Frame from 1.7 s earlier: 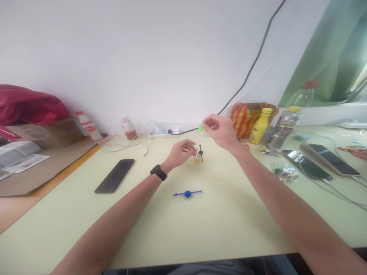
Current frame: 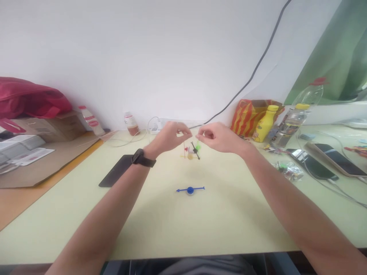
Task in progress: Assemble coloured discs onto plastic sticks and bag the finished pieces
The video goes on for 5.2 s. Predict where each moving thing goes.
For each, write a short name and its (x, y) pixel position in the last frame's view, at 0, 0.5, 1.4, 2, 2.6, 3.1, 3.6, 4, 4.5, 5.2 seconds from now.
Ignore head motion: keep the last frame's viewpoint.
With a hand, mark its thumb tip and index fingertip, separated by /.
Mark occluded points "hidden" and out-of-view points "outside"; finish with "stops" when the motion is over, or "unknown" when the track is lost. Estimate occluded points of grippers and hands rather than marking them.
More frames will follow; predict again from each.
clear plastic bag of coloured pieces: (191, 149) (188, 149) (194, 152) (194, 151) (193, 152) (195, 147) (199, 153) (200, 175) (207, 180) (198, 187)
green disc on green stick: (198, 147) (193, 148) (200, 152) (202, 151) (201, 154) (202, 146) (205, 156) (205, 181) (212, 184) (204, 190)
blue disc on blue stick: (190, 190) (187, 181) (200, 141) (199, 145) (199, 149) (199, 142) (201, 150) (201, 173) (209, 175) (201, 182)
left hand: (192, 138)/(192, 141) (187, 136)/(188, 139) (194, 136)/(195, 141) (196, 137)/(197, 143) (194, 135)/(196, 139) (192, 131)/(192, 134) (182, 136)/(179, 119) (195, 161)/(194, 164) (187, 171)/(191, 169) (192, 175)/(191, 177)
right hand: (198, 140)/(205, 146) (200, 183)/(202, 183) (201, 132)/(197, 133) (201, 135)/(196, 137) (198, 135)/(197, 140) (198, 139)/(197, 134) (203, 144)/(205, 145) (201, 161)/(201, 164) (210, 160)/(212, 161) (210, 161)/(211, 148)

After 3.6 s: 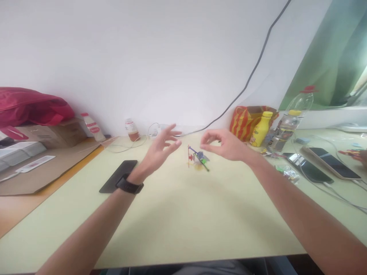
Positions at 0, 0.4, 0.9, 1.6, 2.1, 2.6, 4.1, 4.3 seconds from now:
clear plastic bag of coloured pieces: (198, 157) (199, 179) (207, 184) (198, 191) (200, 194) (198, 188) (200, 190) (201, 192)
green disc on green stick: (204, 160) (204, 185) (211, 188) (204, 194) (206, 198) (204, 190) (206, 191) (207, 193)
blue disc on blue stick: (200, 155) (201, 177) (209, 179) (201, 187) (201, 191) (199, 184) (201, 185) (201, 186)
left hand: (182, 142)/(179, 126) (195, 166)/(194, 168) (187, 175)/(191, 174) (192, 179)/(191, 181) (191, 179)/(190, 180) (189, 165)/(188, 165) (194, 168)/(195, 170) (196, 170)/(196, 172)
right hand: (201, 149)/(203, 150) (200, 165)/(200, 168) (209, 165)/(210, 166) (209, 165)/(209, 152) (209, 166)/(208, 154) (206, 166)/(204, 166) (204, 166)/(203, 169) (203, 167)/(202, 171)

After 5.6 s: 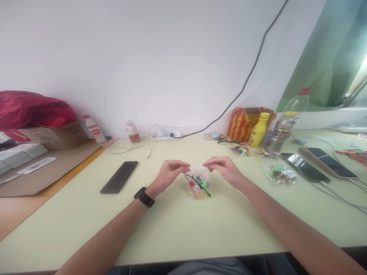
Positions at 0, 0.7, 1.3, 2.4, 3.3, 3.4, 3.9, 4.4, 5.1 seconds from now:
clear plastic bag of coloured pieces: (198, 183) (198, 182) (199, 179) (200, 178) (199, 179) (199, 180) (196, 189) (198, 191) (207, 195)
green disc on green stick: (204, 185) (204, 182) (203, 179) (204, 177) (203, 181) (205, 181) (203, 189) (202, 191) (212, 196)
blue disc on blue stick: (199, 180) (198, 177) (198, 174) (199, 173) (199, 176) (200, 176) (199, 183) (198, 184) (206, 190)
left hand: (189, 168)/(191, 168) (189, 167)/(188, 168) (189, 167)/(189, 168) (191, 169)/(189, 170) (194, 171)/(193, 165) (194, 171)/(194, 168) (193, 172)/(191, 177) (198, 176)/(198, 177) (199, 182)/(191, 185)
right hand: (208, 166)/(203, 167) (206, 165)/(204, 165) (205, 165)/(204, 166) (207, 164)/(205, 166) (203, 168)/(201, 169) (204, 168)/(203, 173) (201, 174)/(201, 176) (200, 176)/(201, 181) (209, 181)/(214, 189)

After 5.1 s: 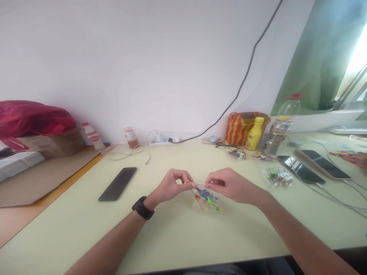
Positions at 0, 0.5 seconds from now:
clear plastic bag of coloured pieces: (206, 199) (211, 192)
left hand: (197, 186)/(189, 190) (190, 176)/(190, 181)
right hand: (207, 186)/(212, 193) (216, 202)/(212, 209)

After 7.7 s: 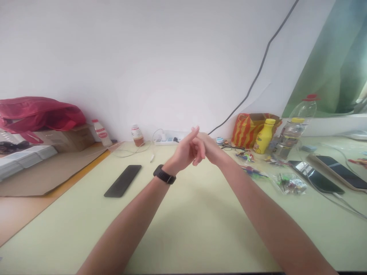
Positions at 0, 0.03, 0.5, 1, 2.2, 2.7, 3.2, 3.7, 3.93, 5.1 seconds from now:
bunch of coloured sticks and discs: (245, 157) (245, 157) (245, 157) (245, 157) (245, 157) (245, 157) (219, 155) (201, 153) (194, 155) (199, 186)
red plastic stick: hidden hidden hidden hidden hidden hidden hidden (204, 148) (197, 148) (197, 163)
red disc: hidden hidden hidden hidden hidden hidden hidden (203, 147) (196, 145) (197, 164)
left hand: (199, 128)/(204, 159) (199, 128)/(204, 159) (197, 124)/(204, 157) (202, 127)/(205, 159) (206, 132)/(207, 162) (188, 154)/(182, 162) (186, 162)/(180, 167) (179, 149)/(181, 154) (177, 147)/(184, 151) (181, 153)/(182, 154)

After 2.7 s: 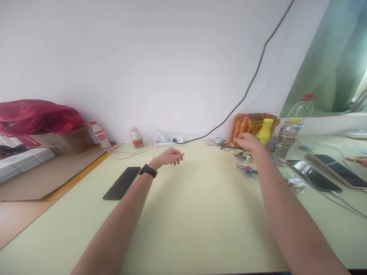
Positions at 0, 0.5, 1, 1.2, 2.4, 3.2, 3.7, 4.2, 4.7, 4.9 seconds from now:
bunch of coloured sticks and discs: (244, 156) (218, 155) (201, 154) (194, 155) (199, 186) stops
red plastic stick: hidden hidden (203, 148) (197, 148) (197, 164) (197, 164) (193, 175) (185, 165) (184, 161) (194, 170)
red disc: hidden hidden (202, 148) (196, 146) (197, 165) (197, 166) (199, 175) (186, 167) (174, 169) (170, 170)
left hand: (187, 155)/(182, 162) (186, 163)/(180, 168) (178, 150)/(181, 155) (176, 148)/(184, 152) (181, 154)/(181, 155) (194, 167)/(192, 166) (186, 171)/(186, 168) (182, 164)/(182, 159) (177, 171)/(175, 172) (173, 171)/(173, 170)

